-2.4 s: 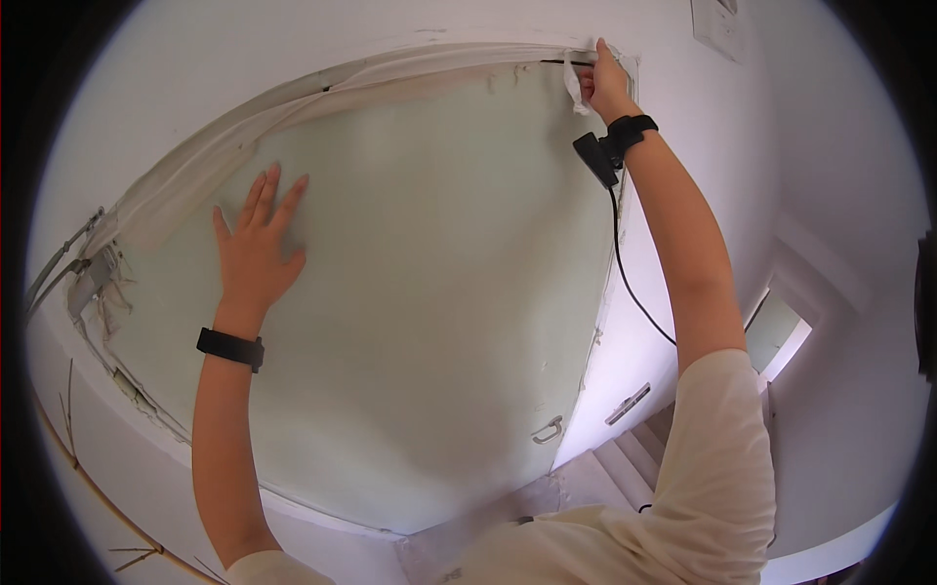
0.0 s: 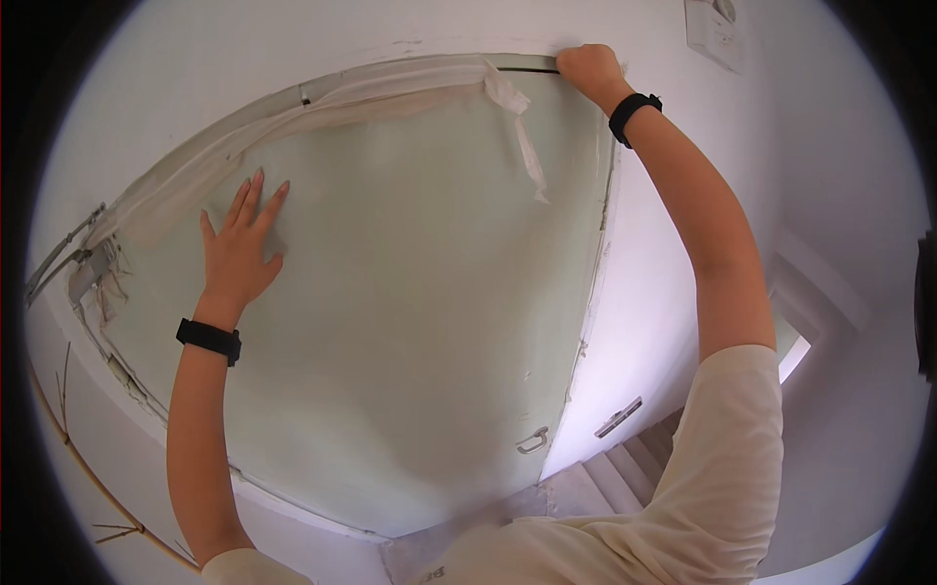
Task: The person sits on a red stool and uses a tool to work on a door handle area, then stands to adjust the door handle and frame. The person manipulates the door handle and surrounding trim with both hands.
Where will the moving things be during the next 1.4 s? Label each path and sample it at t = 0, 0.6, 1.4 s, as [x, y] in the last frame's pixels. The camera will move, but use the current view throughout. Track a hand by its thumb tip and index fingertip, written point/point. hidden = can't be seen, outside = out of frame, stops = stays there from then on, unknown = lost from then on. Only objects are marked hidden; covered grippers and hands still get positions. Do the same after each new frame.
right hand: [577, 65]/[578, 70] [565, 71]/[571, 72] [557, 68]/[564, 60]

